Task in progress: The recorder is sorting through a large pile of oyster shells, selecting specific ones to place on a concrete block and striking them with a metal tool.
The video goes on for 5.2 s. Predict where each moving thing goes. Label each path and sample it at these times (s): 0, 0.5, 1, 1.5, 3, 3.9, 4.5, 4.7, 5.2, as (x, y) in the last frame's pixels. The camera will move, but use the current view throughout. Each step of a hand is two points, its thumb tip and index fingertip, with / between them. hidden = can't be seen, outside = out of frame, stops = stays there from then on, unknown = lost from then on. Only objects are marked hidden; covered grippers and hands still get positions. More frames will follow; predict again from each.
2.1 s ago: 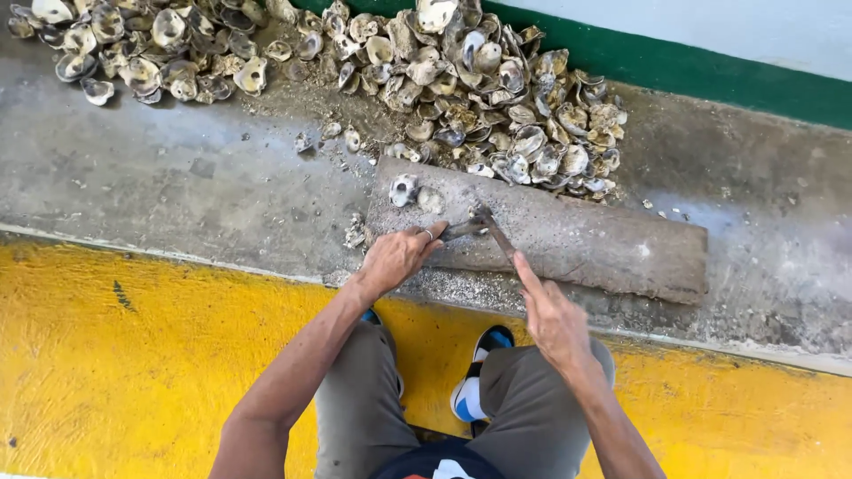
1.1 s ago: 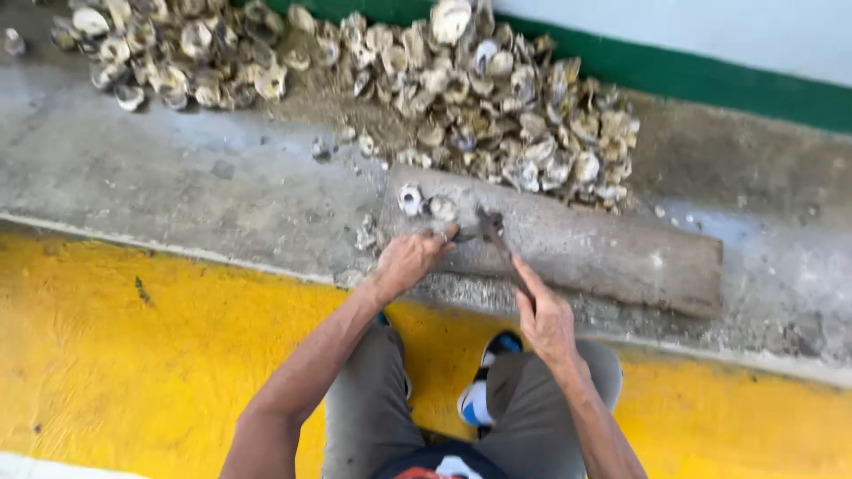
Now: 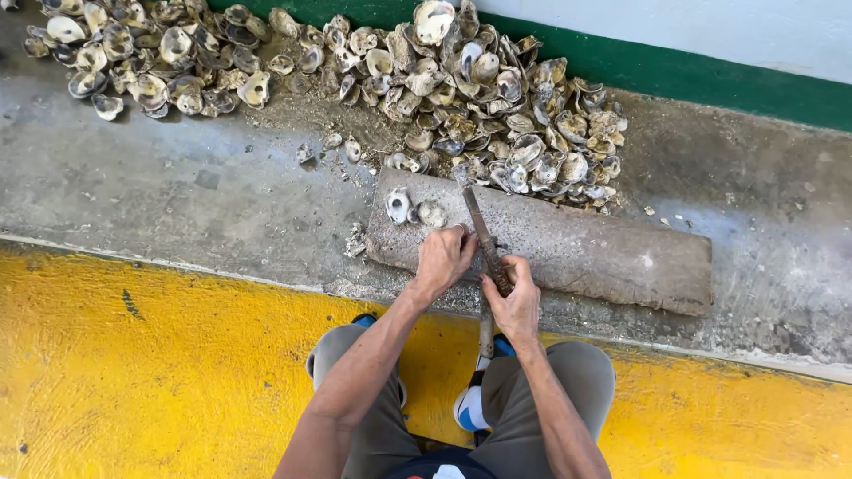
rusty metal hammer: (482, 232) (485, 226) (530, 213) (524, 219) (527, 223) (516, 215) (497, 212) stops
gray metal punch tool: (487, 309) (487, 310) (515, 296) (507, 296) (508, 300) (503, 284) (498, 283) stops
small gray oyster shell: hidden hidden (463, 235) (464, 215) hidden hidden hidden hidden hidden
white oyster shell with dark center: (398, 205) (398, 205) (398, 205) (398, 205) (436, 190) (485, 227) (481, 224) (477, 230) (477, 230)
left hand: (475, 237)/(465, 242) (481, 234)/(472, 239) (450, 225)/(450, 240) (452, 219)/(447, 227) (421, 176)/(420, 173) (473, 223)/(470, 217) (482, 262)/(476, 236) (464, 249)/(462, 242) (440, 212)/(443, 206)
right hand: (485, 277)/(504, 260) (488, 275)/(509, 258) (518, 264)/(535, 249) (511, 265)/(527, 250) (514, 269)/(530, 253) (506, 258)/(526, 242) (497, 251)/(516, 234) stops

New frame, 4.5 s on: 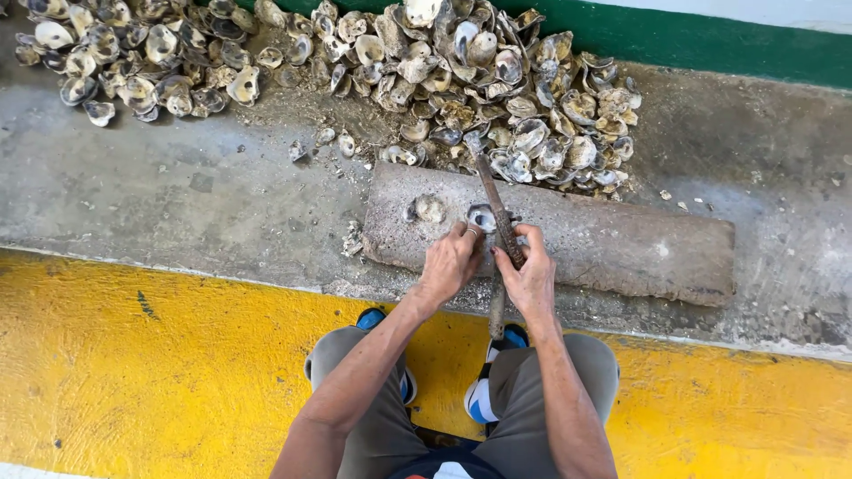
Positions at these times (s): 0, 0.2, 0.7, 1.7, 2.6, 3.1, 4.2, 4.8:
rusty metal hammer: (497, 206) (499, 203) (499, 202) (514, 252) (531, 231) (535, 239) (504, 202) (523, 204)
gray metal punch tool: (499, 282) (500, 279) (497, 276) (477, 261) (482, 254) (484, 254) (499, 276) (508, 276)
white oyster shell with dark center: (482, 218) (478, 225) (478, 225) (478, 225) (478, 225) (478, 225) (485, 227) (369, 176)
left hand: (482, 259)/(476, 233) (464, 246)/(462, 239) (437, 208)/(439, 202) (469, 276)/(466, 250) (473, 277)/(472, 249) (472, 278)/(468, 253) (481, 224)/(471, 217) (340, 180)/(348, 167)
right hand: (498, 248)/(518, 230) (498, 247)/(517, 230) (495, 245)/(514, 230) (533, 293)/(533, 260) (544, 288)/(549, 252) (541, 277)/(550, 239) (495, 257)/(521, 229) (509, 251)/(527, 231)

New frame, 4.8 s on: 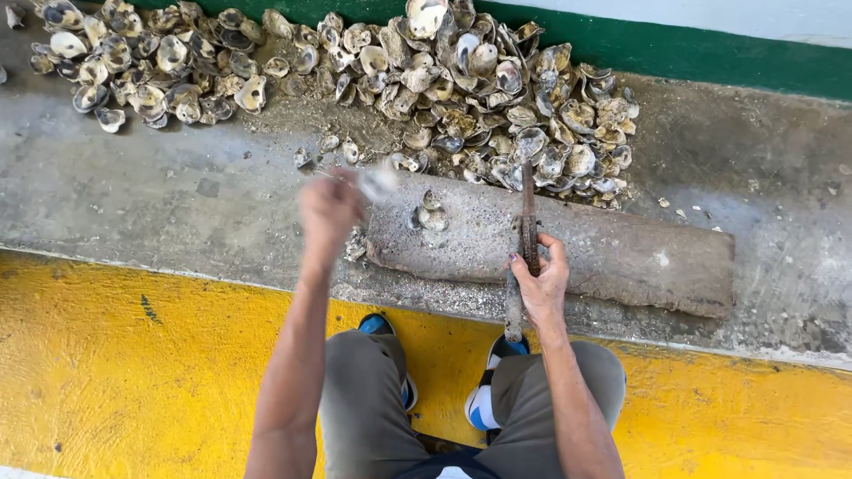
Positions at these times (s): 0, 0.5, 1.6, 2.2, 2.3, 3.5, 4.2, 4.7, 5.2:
gray metal punch tool: (514, 282) (511, 282) (513, 285) (520, 290) (520, 290) (470, 241) (471, 237) (471, 239) (471, 232)
beige and dark gray oyster shell: (433, 217) hidden (427, 205) (491, 239) stops
left hand: (350, 187)/(357, 175) (449, 230)/(442, 213) (409, 191)/(409, 186) (474, 225)/(475, 222) (479, 236)/(480, 234) (457, 260)/(459, 245) (457, 256)/(458, 241) stops
right hand: (515, 257)/(532, 237) (512, 257)/(528, 238) (512, 261)/(529, 240) (519, 261)/(539, 236) (519, 261)/(539, 236) (535, 259)/(539, 243) (526, 260)/(532, 242) (532, 263)/(540, 230) (555, 267)/(557, 231)

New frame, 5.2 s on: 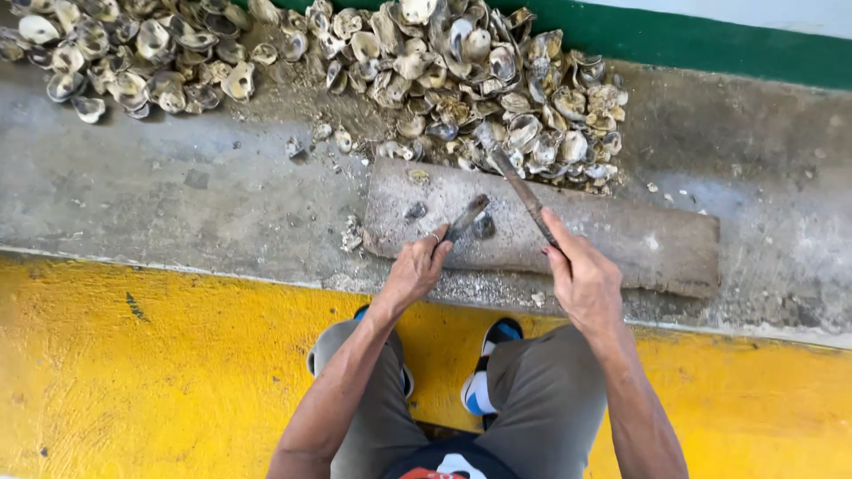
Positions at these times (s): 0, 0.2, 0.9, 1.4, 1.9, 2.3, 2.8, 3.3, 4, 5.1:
rusty metal hammer: (524, 196) (520, 216) (514, 219) (512, 214) (539, 191) (543, 192) (547, 188) (490, 212) (508, 206) (536, 211)
gray metal punch tool: (461, 224) (462, 228) (463, 233) (463, 229) (462, 229) (462, 229) (465, 225) (473, 249) (501, 288) (516, 298)
beige and dark gray oyster shell: (483, 226) (483, 226) (483, 226) (483, 226) (483, 226) (483, 226) (483, 226) (479, 230) (473, 236) (480, 248)
left hand: (449, 248)/(445, 231) (449, 248)/(448, 234) (450, 251)/(446, 231) (452, 250)/(447, 232) (451, 249)/(447, 233) (450, 248)/(446, 232) (452, 246)/(448, 228) (471, 272)/(460, 244) (477, 249)/(462, 216) (487, 249)/(486, 226)
right hand: (545, 255)/(547, 219) (532, 257)/(529, 221) (542, 272)/(537, 236) (539, 273)/(535, 235) (555, 265)/(561, 229) (559, 263)/(565, 232) (554, 261)/(562, 230) (487, 262)/(498, 242) (499, 275)/(504, 252) (513, 288)/(525, 261)

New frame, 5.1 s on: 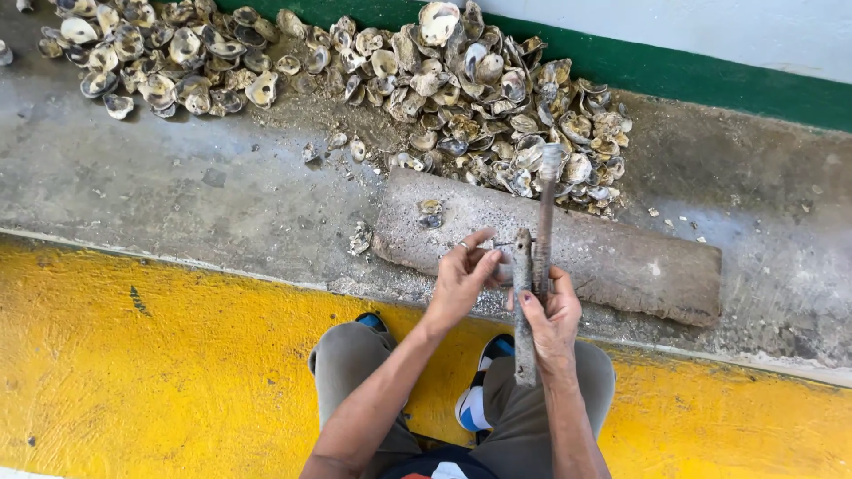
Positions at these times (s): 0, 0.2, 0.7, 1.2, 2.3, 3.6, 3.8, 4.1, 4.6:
rusty metal hammer: (546, 222) (547, 229) (583, 218) (518, 232) (534, 233) (532, 231) (533, 230) (534, 232) (525, 223)
gray metal punch tool: (523, 306) (520, 313) (545, 308) (510, 304) (529, 300) (527, 299) (527, 300) (527, 298) (518, 289)
beige and dark gray oyster shell: (490, 255) (495, 265) (463, 246) (472, 254) (309, 148) hidden hidden hidden hidden
small pale oyster shell: hidden hidden hidden hidden (411, 161) (410, 164) (423, 174) (443, 190) (488, 238)
left hand: (496, 256)/(496, 235) (493, 256)/(500, 255) (476, 256)/(462, 230) (483, 263)/(469, 232) (326, 142)/(312, 120) (397, 160)/(401, 145) (394, 156)/(400, 156) (429, 177)/(431, 178) (476, 231)/(477, 227)
right hand: (521, 295)/(532, 270) (521, 296)/(532, 274) (546, 294)/(559, 273) (507, 295)/(523, 268) (526, 280)/(539, 262) (524, 283)/(540, 263) (525, 284)/(541, 263) (525, 282)/(540, 261) (516, 273)/(527, 252)

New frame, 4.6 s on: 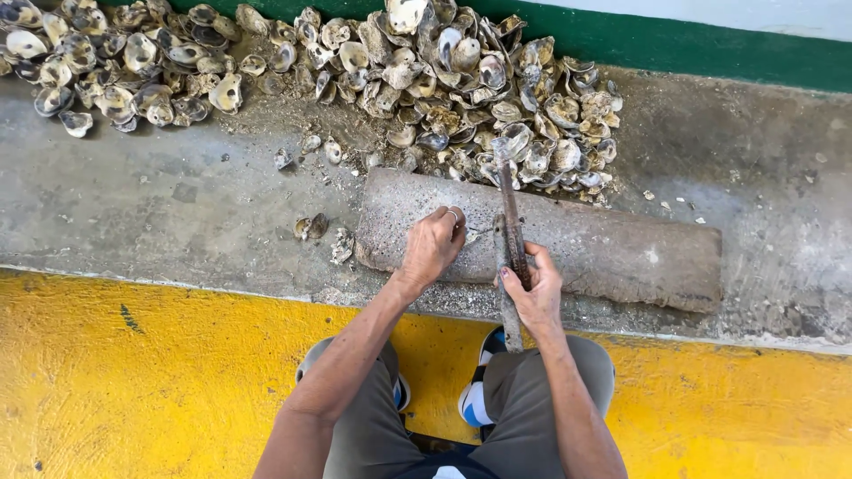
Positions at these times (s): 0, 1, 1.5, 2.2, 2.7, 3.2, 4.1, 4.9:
rusty metal hammer: (510, 216) (478, 221) (502, 223) (503, 245) (508, 249) (505, 211) (510, 214) (506, 224)
gray metal punch tool: (506, 286) (485, 294) (469, 260) (472, 261) (473, 263) (491, 275) (502, 298) (498, 296)
small pale oyster shell: (471, 236) (468, 235) (468, 235) (468, 235) (468, 235) (483, 231) (432, 257) hidden
left hand: (459, 228)/(459, 225) (474, 285)/(468, 266) (463, 292)/(460, 272) (463, 294)/(456, 275) (462, 295)/(458, 279) (491, 310)/(479, 274) (456, 253)/(430, 229) (317, 126)/(316, 127)
right hand: (503, 269)/(513, 247) (478, 270)/(497, 245) (520, 283)/(529, 248) (526, 293)/(533, 259) (525, 294)/(531, 261) (486, 269)/(501, 248) (496, 280)/(508, 255) (491, 278)/(503, 256)

